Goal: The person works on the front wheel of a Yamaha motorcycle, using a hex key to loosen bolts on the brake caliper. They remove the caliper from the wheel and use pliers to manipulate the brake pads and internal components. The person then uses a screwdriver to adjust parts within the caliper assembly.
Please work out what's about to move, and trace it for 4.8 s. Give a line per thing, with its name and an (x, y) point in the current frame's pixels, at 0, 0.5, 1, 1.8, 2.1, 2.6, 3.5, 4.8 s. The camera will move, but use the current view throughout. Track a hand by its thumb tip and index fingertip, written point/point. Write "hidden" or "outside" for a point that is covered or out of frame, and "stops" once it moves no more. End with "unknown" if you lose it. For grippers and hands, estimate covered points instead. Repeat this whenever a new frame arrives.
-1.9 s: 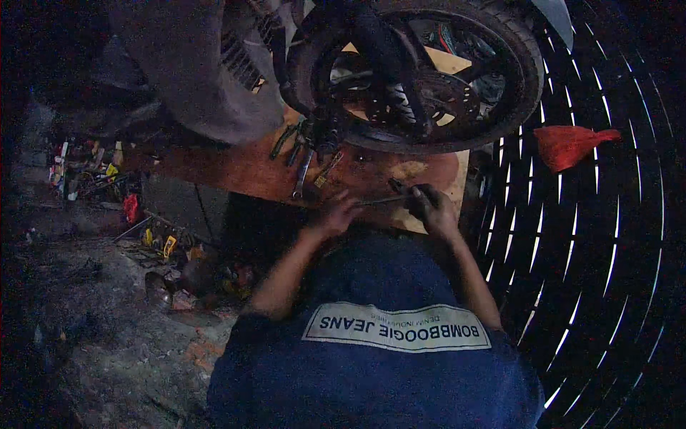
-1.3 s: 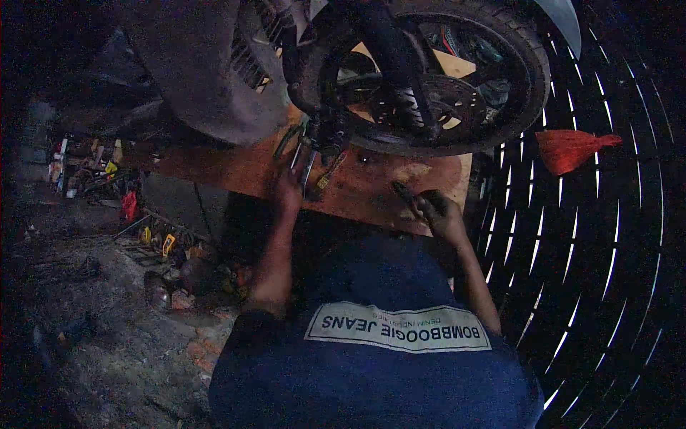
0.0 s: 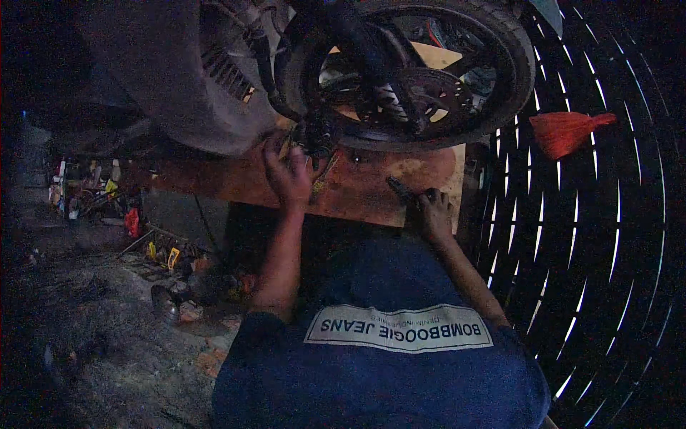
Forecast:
grey metal brake caliper: (315, 135) (309, 129) (321, 166) (312, 175) (319, 166) (323, 164) (339, 173) (338, 170)
red-handled pliers: (406, 197) (402, 195) (399, 193) (403, 197) (396, 196) (391, 195) (396, 202) (418, 193)
left hand: (298, 148)/(277, 137) (328, 124)/(291, 120) (287, 149)/(308, 136) (302, 155)/(329, 143) (274, 152)/(309, 137) (270, 148)/(307, 126) (288, 166)/(327, 147) (296, 159)/(323, 133)
right hand: (424, 212)/(421, 194) (414, 211)/(419, 194) (414, 209)/(415, 196) (408, 206)/(408, 204) (401, 210)/(400, 209) (398, 210)/(391, 214) (405, 213)/(395, 220) (417, 194)/(411, 206)

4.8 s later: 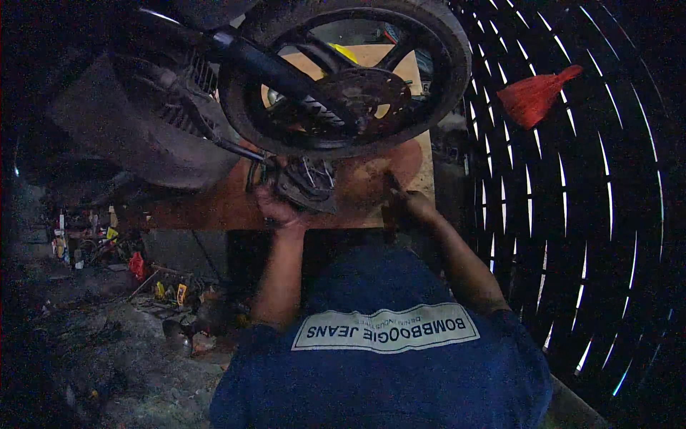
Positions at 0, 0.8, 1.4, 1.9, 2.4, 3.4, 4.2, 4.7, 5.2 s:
grey metal brake caliper: (307, 183) (305, 177) (309, 173) (312, 187) (314, 173) (308, 173) (308, 174) (318, 163) (317, 170)
red-handled pliers: (394, 191) (408, 197) (404, 184) (401, 188) (404, 177) (399, 170) (386, 173) (391, 184) (385, 196)
left hand: (262, 181)/(282, 152) (260, 162)/(291, 152) (267, 172)/(287, 138) (274, 194)/(293, 161) (280, 175)/(297, 148) (271, 176)/(284, 143) (279, 174)/(292, 149) (323, 166)/(296, 153) (321, 167)/(305, 151)
right hand: (394, 192)/(391, 205) (410, 202)/(409, 208) (404, 197)/(403, 199) (405, 204)/(408, 201) (400, 201)/(406, 197) (393, 213)/(387, 181) (396, 201)/(393, 185) (396, 204)/(402, 199) (393, 215)/(392, 205)

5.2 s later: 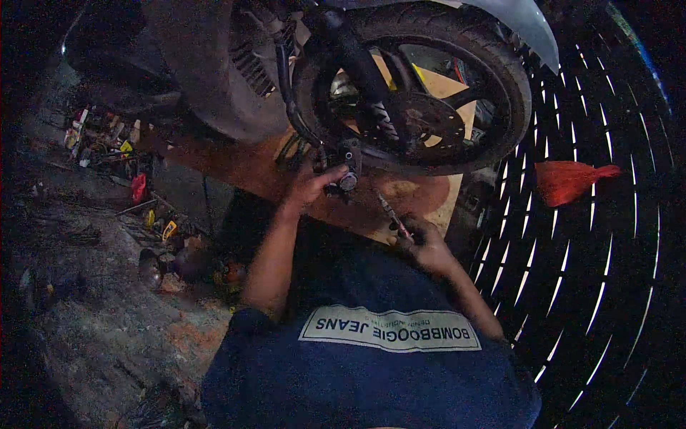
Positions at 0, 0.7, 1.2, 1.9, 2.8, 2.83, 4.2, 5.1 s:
grey metal brake caliper: (342, 169) (344, 159) (348, 154) (353, 149) (356, 152) (356, 152) (349, 152) (367, 172)
red-handled pliers: (394, 219) (363, 215) (381, 210) (372, 216) (372, 212) (372, 212) (413, 205) (430, 217)
left hand: (346, 169)/(338, 147) (351, 155)/(333, 138) (349, 153)/(334, 137) (344, 152)/(355, 148) (349, 161)/(349, 146) (349, 159)/(347, 144) (339, 154)/(346, 143) (342, 161)/(362, 150)
right hand: (394, 240)/(398, 230) (371, 230)/(373, 223) (374, 241)/(370, 229) (384, 215)/(359, 210) (374, 212)/(358, 219) (374, 214)/(358, 221) (419, 225)/(425, 209) (393, 191)/(385, 183)

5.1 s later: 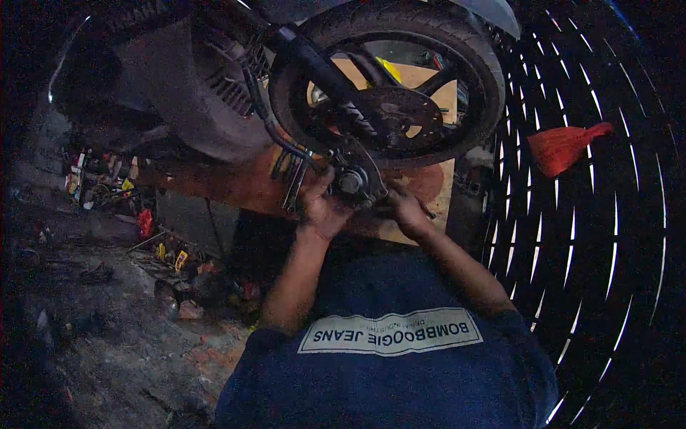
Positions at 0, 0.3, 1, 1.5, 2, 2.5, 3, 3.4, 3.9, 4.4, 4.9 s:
grey metal brake caliper: (354, 175) (358, 185) (329, 199) (331, 194) (336, 192) (334, 195) (333, 192) (333, 192) (334, 190) (332, 189) (329, 193)
dark worn brake pad: hidden hidden hidden hidden hidden hidden (365, 203) (367, 202) (371, 201) (377, 207) (389, 179)
left hand: (325, 167)/(344, 153) (340, 177)/(349, 173) (321, 199)/(313, 176) (303, 201)/(322, 171) (313, 197)/(326, 166) (312, 202)/(327, 168) (307, 194)/(323, 167) (305, 197)/(323, 164) (319, 195)/(331, 168) (327, 194)/(330, 169) (326, 198)/(314, 172)
right hand: (385, 189)/(376, 182) (371, 172)/(344, 181) (353, 196)/(340, 185) (348, 207)/(356, 181) (357, 207)/(365, 180) (356, 209)/(363, 175) (356, 210)/(364, 192) (357, 201)/(358, 195) (360, 202)/(364, 203) (371, 210)/(371, 195) (398, 184)/(401, 174)

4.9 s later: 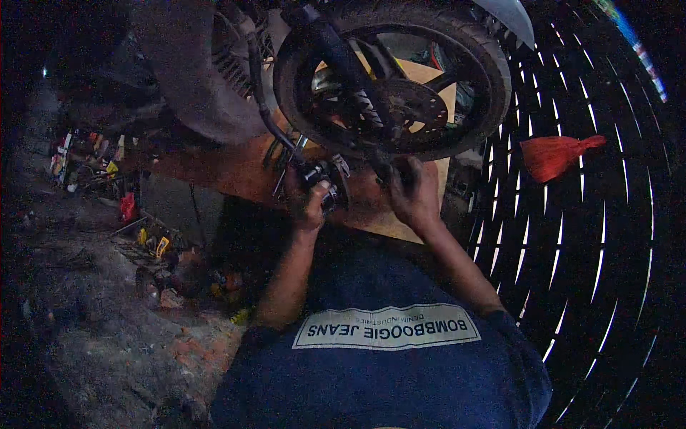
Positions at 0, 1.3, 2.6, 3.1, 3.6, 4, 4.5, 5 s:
grey metal brake caliper: (325, 181) (332, 189) (352, 184) (350, 183) (339, 177) (321, 178) (334, 179) (340, 173)
red-handled pliers: (421, 195) (421, 195) (421, 195) (421, 195) (421, 195) (421, 195) (421, 195) (410, 184)
dark worn brake pad: (388, 171) (421, 184) stops
dark worn brake pad: hidden hidden hidden (378, 199) (380, 189) (432, 202) (426, 175) (427, 173)
left hand: (322, 185)/(311, 159) (310, 187)/(325, 160) (343, 180)/(346, 161) (341, 184)/(342, 159) (328, 177)/(329, 156) (315, 182)/(315, 161) (312, 176)/(328, 152) (329, 176)/(320, 153)
right hand: (395, 176)/(399, 167) (356, 197)/(346, 199) (372, 188)/(355, 191) (370, 186)/(355, 187) (387, 188)/(372, 190) (438, 194)/(441, 191) (432, 185)/(435, 193) (409, 197)/(410, 181)

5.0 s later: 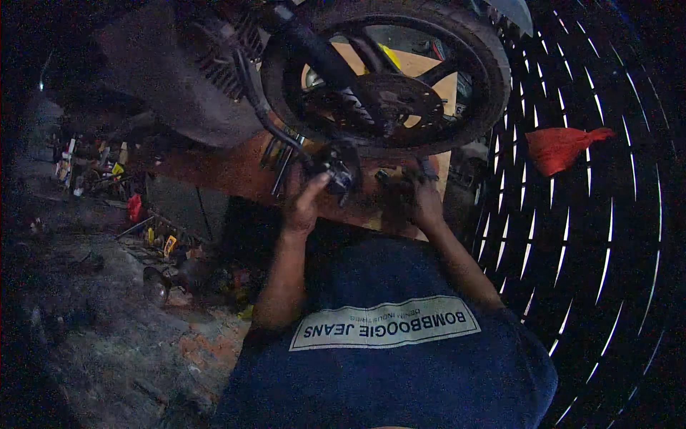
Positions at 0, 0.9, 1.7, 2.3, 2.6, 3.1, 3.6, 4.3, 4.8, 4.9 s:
grey metal brake caliper: (336, 172) (335, 185) (337, 184) (337, 188) (334, 187) (339, 184) stops
red-handled pliers: (394, 188) (397, 195) (441, 173) (392, 184) (458, 184) (399, 193) (389, 213) (398, 220) (464, 207) (386, 198)
left hand: (323, 175)/(314, 152) (328, 190)/(325, 161) (322, 174)/(323, 156) (318, 179)/(325, 166) (318, 173)/(326, 160) stops
right hand: (410, 192)/(411, 176) (399, 207)/(408, 188) (422, 193)/(431, 165) (413, 200)/(424, 176) (465, 160)/(477, 138) (424, 204)/(432, 188) (419, 214)/(423, 200) (425, 217)/(428, 202) (426, 194)/(434, 170) (418, 204)/(420, 176)

